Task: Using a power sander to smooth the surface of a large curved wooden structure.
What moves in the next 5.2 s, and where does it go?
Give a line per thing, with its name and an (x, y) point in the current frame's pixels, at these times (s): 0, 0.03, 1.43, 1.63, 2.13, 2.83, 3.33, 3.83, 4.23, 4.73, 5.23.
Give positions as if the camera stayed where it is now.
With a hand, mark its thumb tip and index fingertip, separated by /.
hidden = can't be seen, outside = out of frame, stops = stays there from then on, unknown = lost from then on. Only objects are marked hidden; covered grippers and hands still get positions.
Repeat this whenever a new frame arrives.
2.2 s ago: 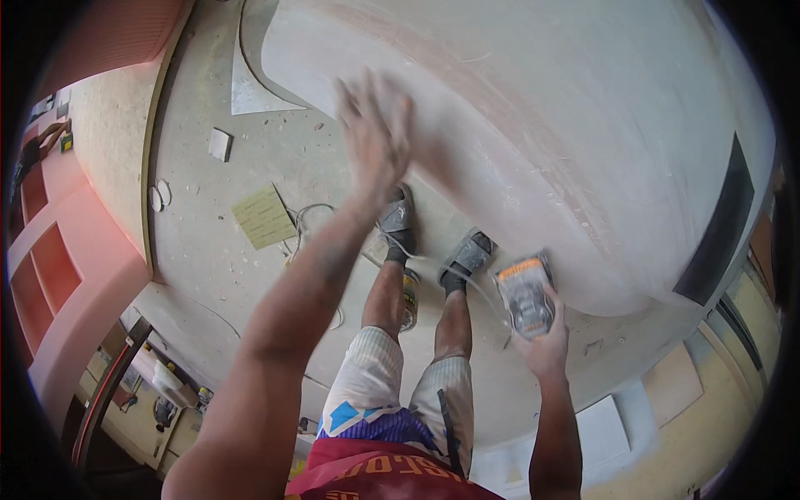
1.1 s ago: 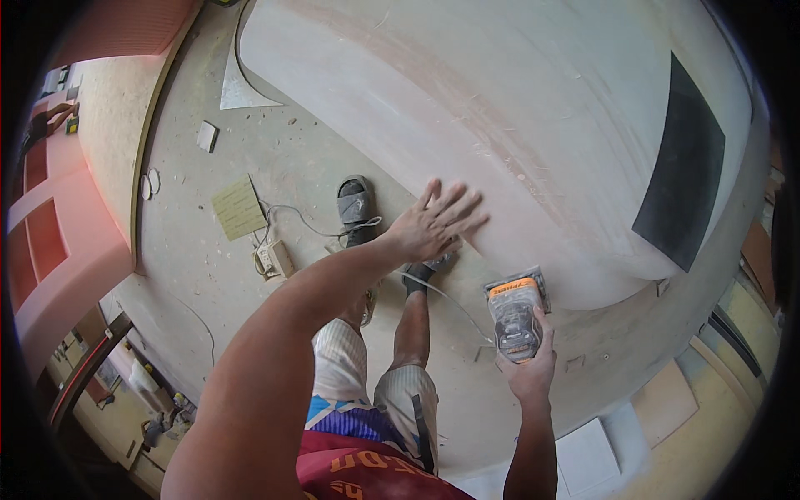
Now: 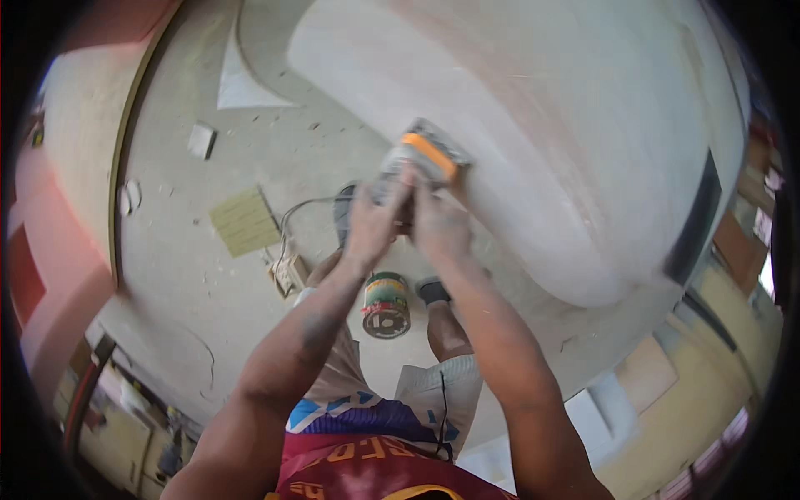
orange and gray power sander: (419, 161) (410, 156) (498, 223) (494, 224) (421, 148) (446, 166) (487, 209) (473, 202) (423, 158) (457, 191) (422, 157)
left hand: (417, 185)/(413, 194) (403, 173)/(403, 187) (502, 257)/(472, 195) (491, 258)/(469, 195) (411, 168)/(390, 136) (448, 199)/(418, 148) (490, 248)/(466, 195) (475, 246)/(454, 188) (420, 173)/(395, 146) (453, 208)/(431, 176) (404, 159)/(392, 151)
right hand: (415, 209)/(421, 166) (405, 204)/(404, 161) (472, 260)/(502, 219) (469, 260)/(497, 218) (400, 199)/(415, 141) (418, 212)/(452, 157) (442, 238)/(492, 206) (433, 228)/(479, 198) (399, 203)/(430, 151) (428, 224)/(463, 183) (398, 198)/(422, 151)

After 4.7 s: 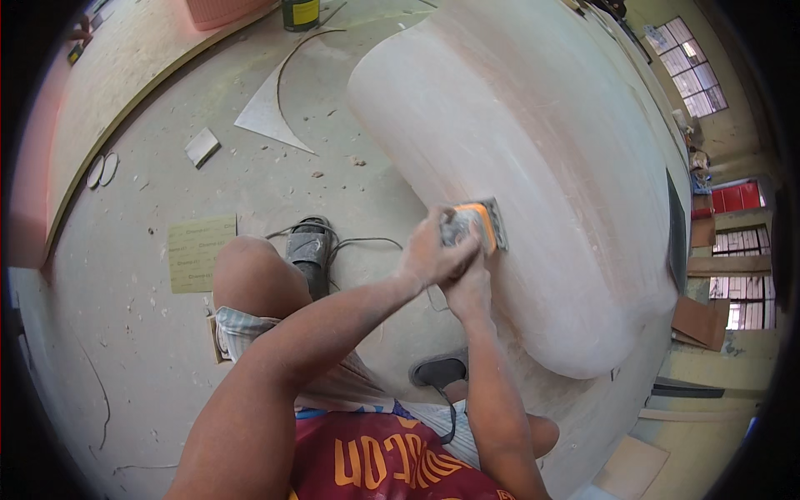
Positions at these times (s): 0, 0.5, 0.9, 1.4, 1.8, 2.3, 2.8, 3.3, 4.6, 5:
orange and gray power sander: (472, 226) (447, 189) (465, 198) (444, 191) (469, 213) (429, 174) (446, 192) (449, 176) (477, 225) (439, 165)
left hand: (475, 234)/(447, 215) (434, 184)/(416, 186) (464, 193)/(444, 189) (430, 189)/(415, 178) (467, 219)/(457, 206) (410, 168)/(400, 165) (441, 189)/(428, 180) (439, 168)/(427, 167) (474, 232)/(463, 220) (426, 155)/(418, 154)
right hand: (435, 268)/(476, 223) (413, 233)/(448, 184) (431, 231)/(473, 192) (414, 230)/(445, 183) (426, 250)/(465, 218) (402, 221)/(426, 170) (411, 229)/(449, 184) (414, 219)/(448, 172) (431, 262)/(475, 227) (409, 204)/(443, 161)

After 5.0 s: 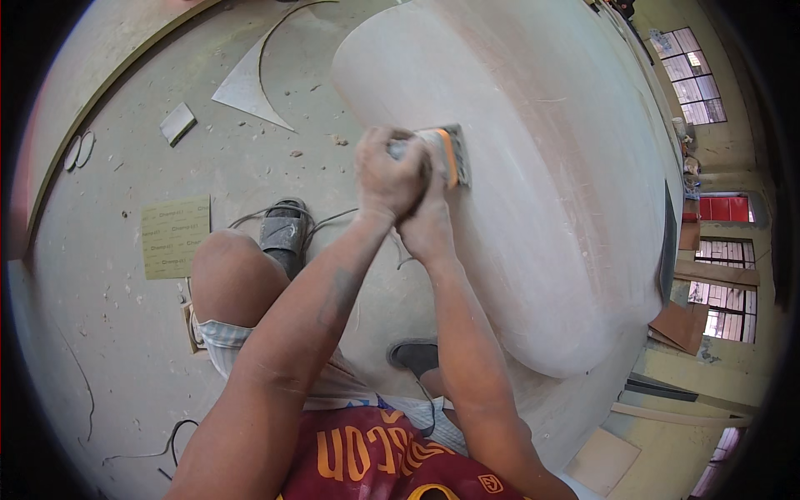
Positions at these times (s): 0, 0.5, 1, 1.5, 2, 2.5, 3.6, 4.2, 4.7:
orange and gray power sander: (432, 155) (450, 202) (464, 212) (457, 162) (510, 261) (482, 175) (440, 211) (482, 275) (435, 173)
left hand: (420, 144)/(410, 141) (442, 202)/(432, 192) (469, 228)/(458, 214) (447, 151)/(437, 145) (514, 288)/(513, 277) (488, 166)/(473, 159) (428, 213)/(413, 192) (483, 285)/(469, 258) (400, 164)/(395, 154)
right hand: (397, 195)/(437, 151) (410, 246)/(446, 204) (414, 247)/(455, 221) (402, 207)/(456, 155) (465, 281)/(487, 264) (422, 206)/(472, 171) (405, 252)/(436, 211) (447, 311)/(486, 279) (409, 221)/(419, 166)

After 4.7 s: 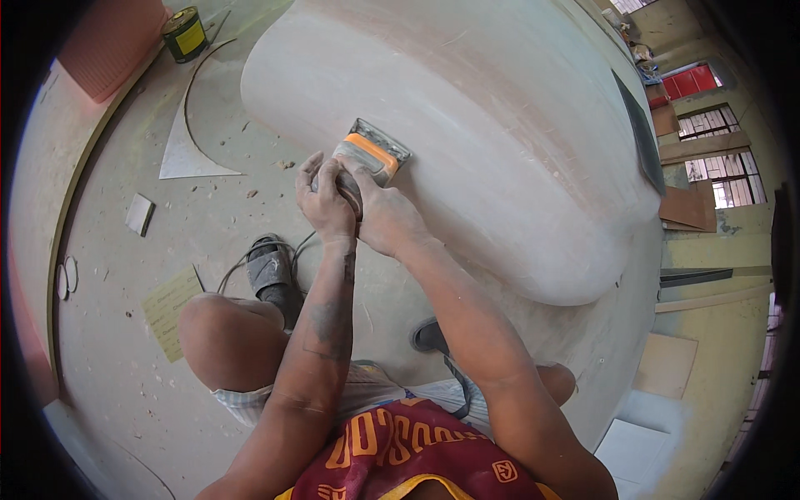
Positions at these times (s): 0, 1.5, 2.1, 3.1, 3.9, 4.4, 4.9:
orange and gray power sander: (366, 159) (437, 234) (373, 183) (433, 209) (465, 237) (407, 196) (423, 213)
left hand: (330, 166)/(324, 159) (414, 242)/(401, 237) (337, 193)/(339, 190) (421, 218)/(409, 211) (458, 251)/(444, 240) (384, 202)/(379, 197) (405, 221)/(400, 213)
right hand: (362, 215)/(348, 160) (429, 286)/(427, 236) (371, 237)/(356, 184) (425, 264)/(434, 209) (450, 292)/(466, 243) (396, 257)/(403, 193) (412, 273)/(422, 216)

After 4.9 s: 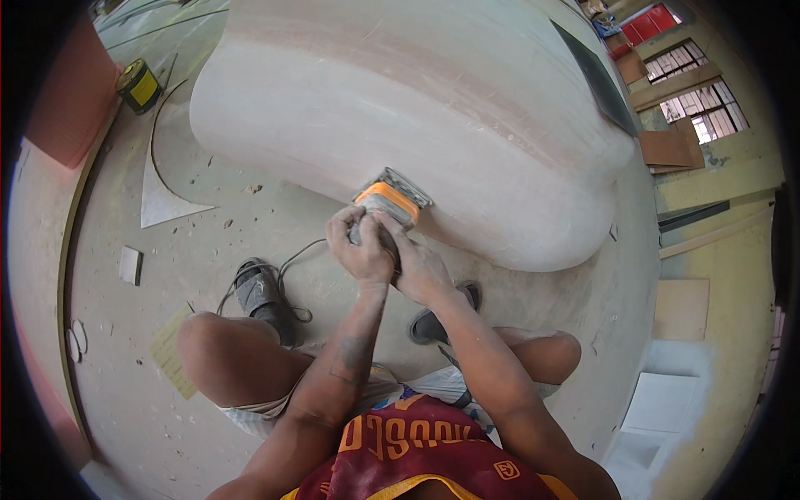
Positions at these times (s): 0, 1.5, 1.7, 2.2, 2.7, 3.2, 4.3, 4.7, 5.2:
orange and gray power sander: (386, 207) (512, 246) (481, 246) (510, 272) (526, 271) (484, 264) (509, 270) (486, 261) (526, 272)
left hand: (369, 219)/(363, 212) (338, 133)/(324, 108) (357, 142)/(339, 107) (366, 178)/(361, 96) (362, 177)/(358, 95) unknown
right hand: (389, 268)/(386, 211) (491, 256)/(535, 261) (453, 265)/(497, 259) (494, 284)/(523, 294) (515, 284)/(545, 292) (458, 279)/(500, 280) (492, 283)/(523, 288) (464, 280)/(503, 278) (514, 283)/(539, 289)

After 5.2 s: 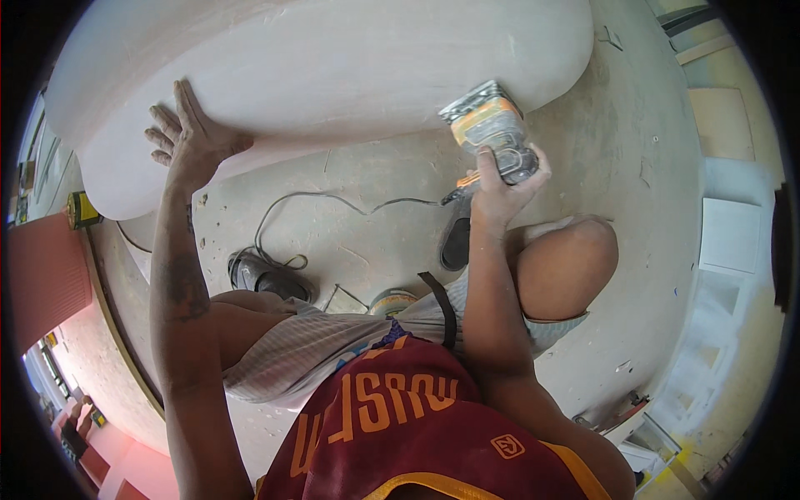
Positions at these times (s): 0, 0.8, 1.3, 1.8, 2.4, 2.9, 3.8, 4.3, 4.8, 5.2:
orange and gray power sander: (489, 129) (484, 124) (395, 150) (476, 113) (494, 113) (488, 141) (512, 131) (443, 138) (524, 123) (531, 124)
right hand: (475, 151)/(520, 142) (468, 149)/(521, 130) (384, 191)/(407, 161) (462, 135)/(516, 119) (483, 132)/(533, 118) (494, 155)/(525, 158) (514, 143)/(545, 150) (425, 168)/(467, 148) (532, 136)/(559, 145) (542, 135)/(562, 143)

